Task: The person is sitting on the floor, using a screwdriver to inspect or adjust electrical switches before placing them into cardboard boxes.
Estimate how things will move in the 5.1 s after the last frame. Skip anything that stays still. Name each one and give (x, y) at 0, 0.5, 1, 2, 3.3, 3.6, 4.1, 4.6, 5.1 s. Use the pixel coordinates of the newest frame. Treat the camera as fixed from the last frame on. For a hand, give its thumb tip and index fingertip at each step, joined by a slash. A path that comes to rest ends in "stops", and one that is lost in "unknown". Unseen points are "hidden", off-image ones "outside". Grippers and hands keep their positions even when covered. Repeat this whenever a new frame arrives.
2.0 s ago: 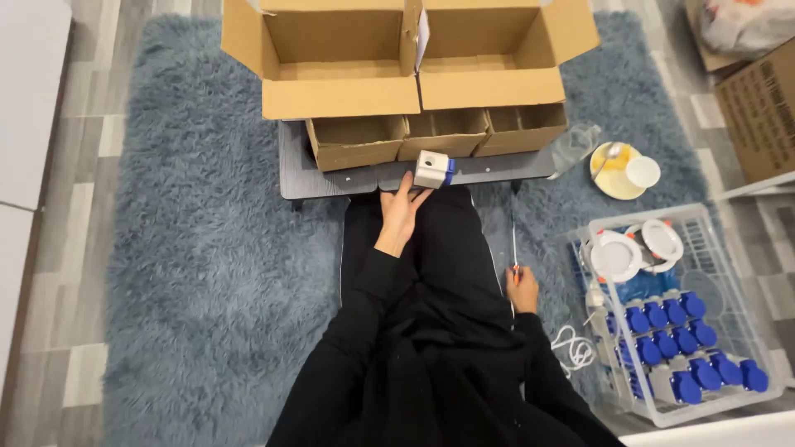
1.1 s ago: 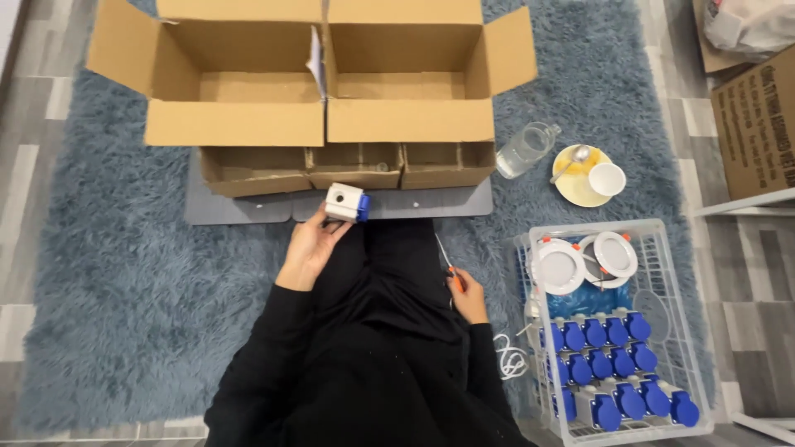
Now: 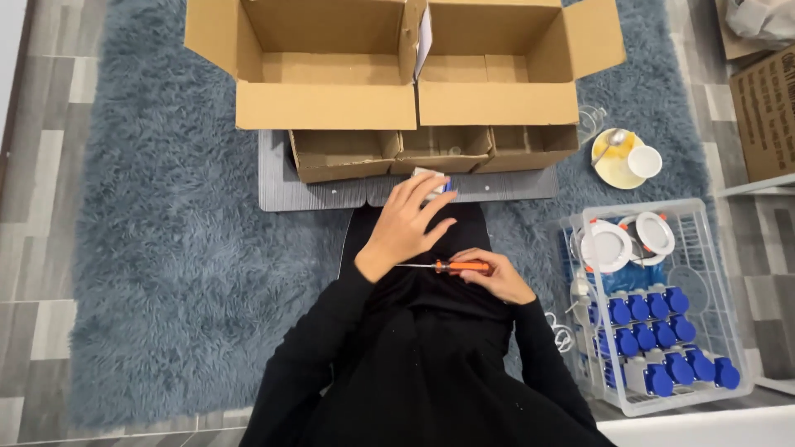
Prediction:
orange-handled screwdriver: (443, 266) (517, 223) (520, 217) (508, 221) (507, 219) (506, 220) (505, 221) (509, 216) (509, 215)
left hand: (453, 216)/(455, 193) (450, 202)/(455, 179) (449, 204)/(455, 181) (441, 208)/(452, 180) stops
right hand: (460, 275)/(456, 262) (567, 231)/(560, 224) (571, 223)/(568, 216) (539, 234)/(540, 215) (540, 225)/(543, 211) (544, 215)/(534, 212) (542, 215)/(531, 214) (532, 228)/(538, 209) (533, 223)/(540, 206)

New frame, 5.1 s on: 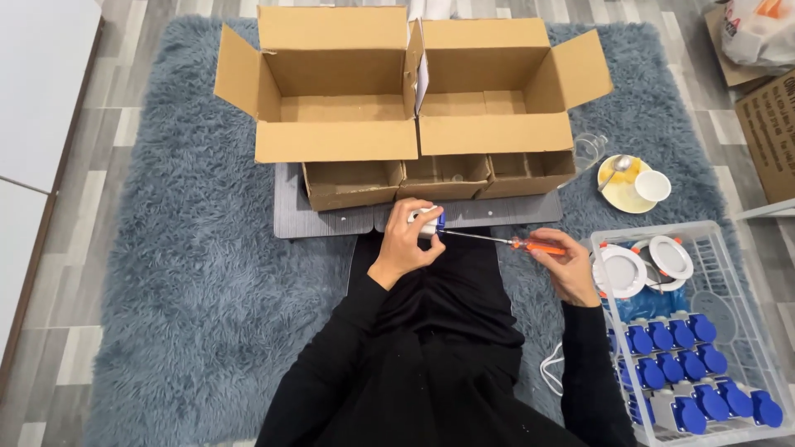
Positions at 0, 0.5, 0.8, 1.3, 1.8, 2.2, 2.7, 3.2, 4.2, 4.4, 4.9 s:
left hand: (433, 234)/(443, 209) (435, 234)/(443, 210) (436, 235)/(444, 211) (436, 234)/(444, 211) (437, 234)/(444, 212) (437, 235)/(445, 212) (437, 234)/(443, 212) (437, 234)/(443, 211) (438, 233)/(443, 209) (440, 229)/(446, 213) (448, 233)/(450, 228)
right hand: (530, 250)/(537, 233) (535, 247)/(533, 231) (542, 239)/(534, 234) (539, 244)/(541, 231) (542, 245)/(545, 230) (542, 239)/(542, 230) (543, 241)/(545, 231) (544, 241)/(548, 226) (546, 246)/(544, 237) (548, 248)/(548, 239) (552, 248)/(553, 241)

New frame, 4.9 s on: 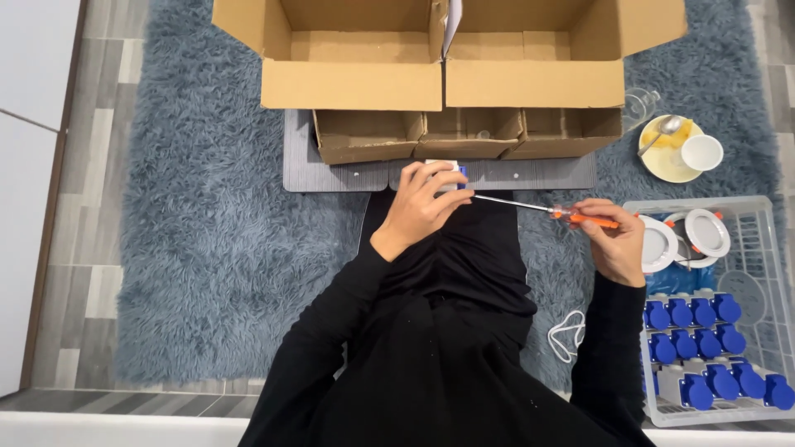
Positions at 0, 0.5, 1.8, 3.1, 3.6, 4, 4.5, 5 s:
orange-handled screwdriver: (548, 210) (561, 192) (550, 195) (534, 200) (525, 207) stops
left hand: (471, 196)/(473, 192) (407, 128)/(410, 126) (386, 171)/(382, 176) (440, 201)/(454, 180) (451, 200)/(450, 192) (451, 194)/(452, 190) stops
right hand: (582, 219)/(584, 210) (602, 211)/(602, 200) (588, 213)/(588, 203) (593, 205)/(588, 198) (581, 208)/(575, 201) (573, 210)/(560, 208) (569, 207)/(550, 205) (567, 203)/(550, 205)

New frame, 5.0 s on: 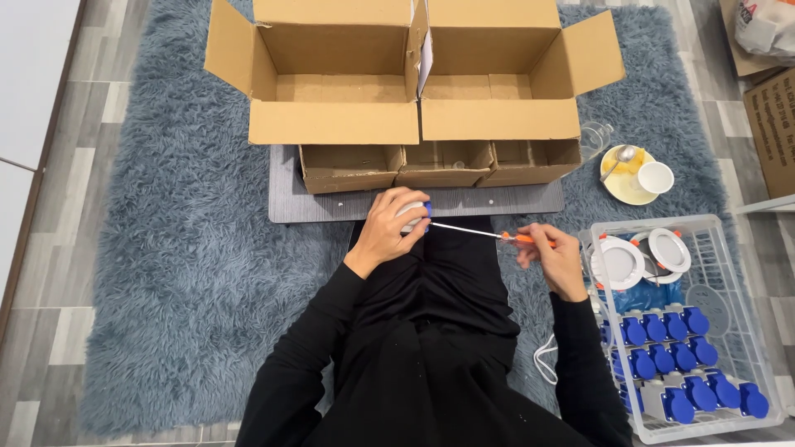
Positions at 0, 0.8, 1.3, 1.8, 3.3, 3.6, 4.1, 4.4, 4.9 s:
left hand: (429, 219)/(428, 215) (427, 216)/(426, 214) (427, 215)/(426, 213) (427, 215)/(426, 213) (423, 225)/(425, 214) (423, 225)/(425, 214) (425, 223)/(425, 214) (428, 218)/(430, 209) (391, 170)/(395, 170)
right hand: (535, 226)/(520, 228) (526, 239)/(526, 227) (529, 238)/(528, 228) (530, 234)/(528, 223) (532, 231)/(524, 228) (528, 237)/(524, 228) (526, 244)/(531, 234) (532, 243)/(534, 235) (543, 238)/(543, 231)

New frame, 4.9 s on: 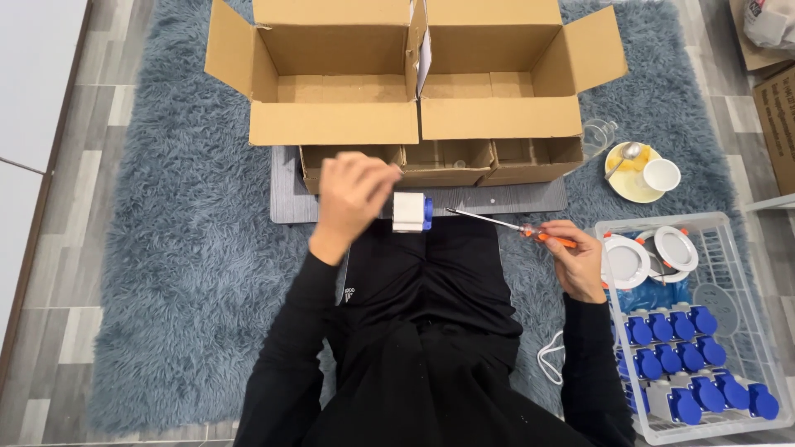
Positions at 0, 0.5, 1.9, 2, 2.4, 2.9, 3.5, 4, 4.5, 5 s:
orange-handled screwdriver: (515, 228) (510, 219) (504, 226) (504, 225) (501, 226) (500, 228) (498, 227) (497, 229) (499, 231) (503, 233)
left hand: (393, 170)/(397, 170) (429, 224)/(426, 193) (431, 228)/(430, 212) (430, 222)/(431, 212) (428, 220)/(431, 212) (428, 221)/(431, 214) (422, 221)/(428, 214) (421, 222)/(429, 216) (421, 222)/(428, 216) (428, 218)/(429, 215)
right hand: (547, 238)/(547, 230) (551, 233)/(546, 216) (555, 227)/(550, 221) (554, 227)/(549, 221) (548, 227)/(544, 220) (532, 235)/(532, 225) (526, 235)/(530, 218) (524, 235)/(527, 220) (524, 235)/(527, 222) (535, 238)/(526, 229)

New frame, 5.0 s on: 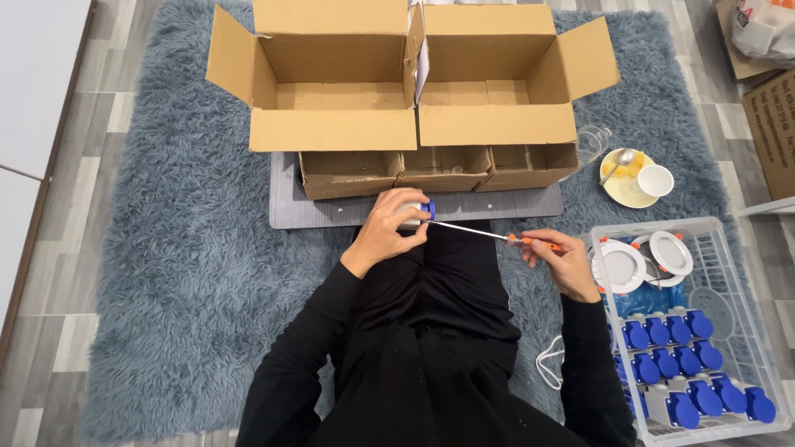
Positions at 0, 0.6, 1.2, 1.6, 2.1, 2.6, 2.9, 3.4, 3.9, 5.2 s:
orange-handled screwdriver: (499, 236) (506, 234) (513, 224) (510, 224) (506, 228) (501, 234) (499, 237) stops
left hand: (426, 222)/(426, 219) (432, 212)/(435, 209) (369, 167)/(370, 168) (427, 225)/(427, 191) (421, 228)/(426, 208) (429, 235)/(425, 223) (427, 232)/(427, 222) (428, 231)/(427, 222) (426, 231)/(430, 222) (421, 232)/(429, 223)
right hand: (531, 241)/(523, 232) (543, 240)/(534, 232) (548, 237)/(541, 225) (547, 241)/(540, 224) (554, 231)/(546, 225) (549, 235)/(542, 229) (544, 235)/(538, 230) (539, 234)/(527, 235) (535, 232)/(517, 232) (530, 233)/(515, 229)

